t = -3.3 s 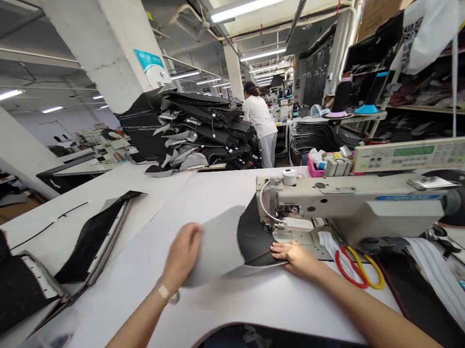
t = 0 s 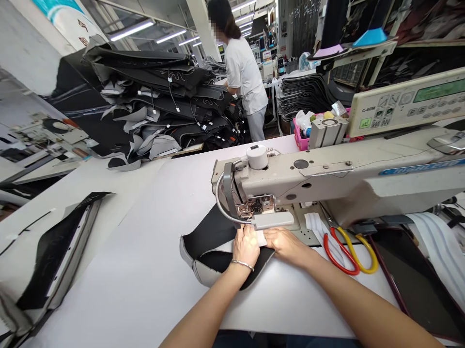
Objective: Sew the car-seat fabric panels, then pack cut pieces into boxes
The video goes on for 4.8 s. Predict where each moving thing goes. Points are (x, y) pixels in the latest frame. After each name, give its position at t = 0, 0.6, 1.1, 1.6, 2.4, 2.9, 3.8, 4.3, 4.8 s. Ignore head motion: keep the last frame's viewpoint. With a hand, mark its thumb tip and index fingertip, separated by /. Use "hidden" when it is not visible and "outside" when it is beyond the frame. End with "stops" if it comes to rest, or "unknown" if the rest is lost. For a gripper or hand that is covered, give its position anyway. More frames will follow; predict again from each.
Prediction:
black and gray fabric panel: (218, 245) (217, 244) (216, 237) (211, 217) (215, 220) (214, 217) (214, 206) (212, 206) (200, 237)
long white striped fabric tape: (443, 255) (443, 255) (443, 255) (443, 255) (443, 255) (443, 255) (443, 255) (356, 296) (312, 288)
left hand: (251, 237)/(255, 229) (251, 239)/(256, 232) (251, 241)/(257, 233) (254, 231)/(255, 234) (247, 231)/(254, 231) (243, 234)/(252, 234) (241, 222)/(247, 219) (238, 219)/(246, 211) (272, 284)/(284, 307)
right hand: (270, 246)/(263, 254) (269, 247)/(262, 252) (261, 255)/(257, 248) (244, 257)/(242, 250) (244, 257)/(240, 245) (244, 257)/(240, 244) (245, 244)/(237, 236) (348, 266)/(354, 273) (306, 284)/(314, 300)

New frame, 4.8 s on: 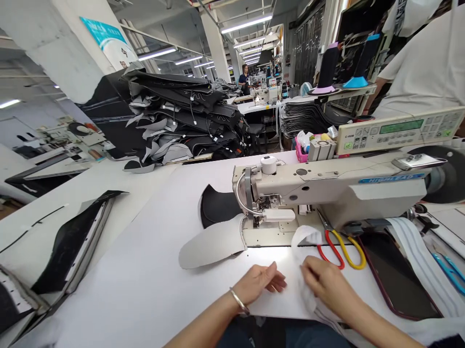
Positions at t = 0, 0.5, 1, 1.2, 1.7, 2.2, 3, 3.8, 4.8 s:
black and gray fabric panel: (217, 227) (217, 227) (217, 227) (217, 227) (215, 224) (216, 238) (218, 240) (218, 237) (224, 232)
long white striped fabric tape: (309, 271) (270, 293) (261, 293) (269, 293) (279, 277) (280, 279) (278, 278) (276, 275) (282, 275)
left hand: (277, 264)/(286, 286) (275, 311)/(264, 256) (246, 246)/(251, 251) (254, 248)/(268, 257) (235, 250)/(244, 227) (247, 241)/(255, 236) (245, 250)/(254, 235) (245, 247)/(253, 229) (254, 244)/(259, 230)
right hand: (304, 267)/(310, 280) (285, 330)/(288, 334) (281, 328)/(286, 328) (267, 273)/(257, 270) (263, 235)/(257, 234) (260, 239)/(252, 234) (258, 235)/(257, 237) (260, 239)/(253, 238) (266, 237)/(260, 239)

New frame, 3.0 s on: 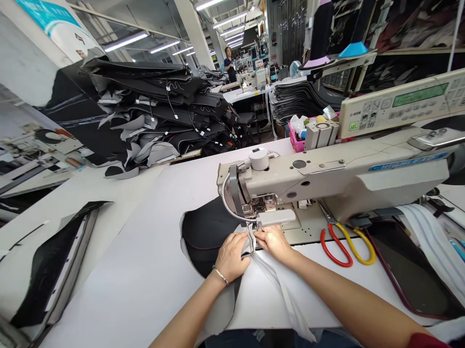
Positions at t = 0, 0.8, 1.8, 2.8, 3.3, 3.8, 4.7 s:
black and gray fabric panel: (211, 249) (211, 245) (218, 239) (223, 233) stops
long white striped fabric tape: (282, 287) (279, 285) (286, 284) (305, 299) (288, 308) (275, 306) (291, 300)
red and yellow scissors: (344, 240) (344, 240) (344, 240) (344, 240) (337, 237) (321, 259) (320, 255)
left hand: (242, 257)/(252, 238) (243, 252)/(250, 231) (253, 248)/(257, 232) (253, 251)/(259, 249) (257, 245)/(260, 246) (253, 245)/(256, 246) (293, 264)/(296, 263)
right hand: (256, 238)/(255, 239) (259, 241)/(250, 241) (265, 238)/(259, 241) (269, 254)/(272, 259) (345, 241)/(342, 230) (315, 270)/(296, 258) (311, 252)/(305, 237)

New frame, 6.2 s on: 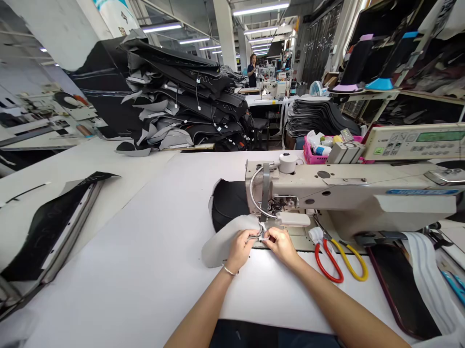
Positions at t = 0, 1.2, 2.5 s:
black and gray fabric panel: (231, 221) (232, 215) (237, 198)
left hand: (253, 238)/(258, 235) (259, 240)/(262, 244) (254, 220)/(258, 213)

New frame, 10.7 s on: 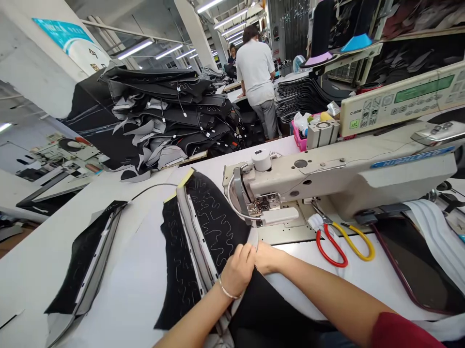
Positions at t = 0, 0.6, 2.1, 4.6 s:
large black quilted seat cover panel: (207, 256) (212, 247) (215, 244) (211, 169)
left hand: (249, 255)/(253, 245) (240, 247)/(247, 239) (249, 241)/(258, 231) unknown
right hand: (245, 268)/(247, 263) (252, 263)/(246, 258) (257, 254)/(255, 251) outside

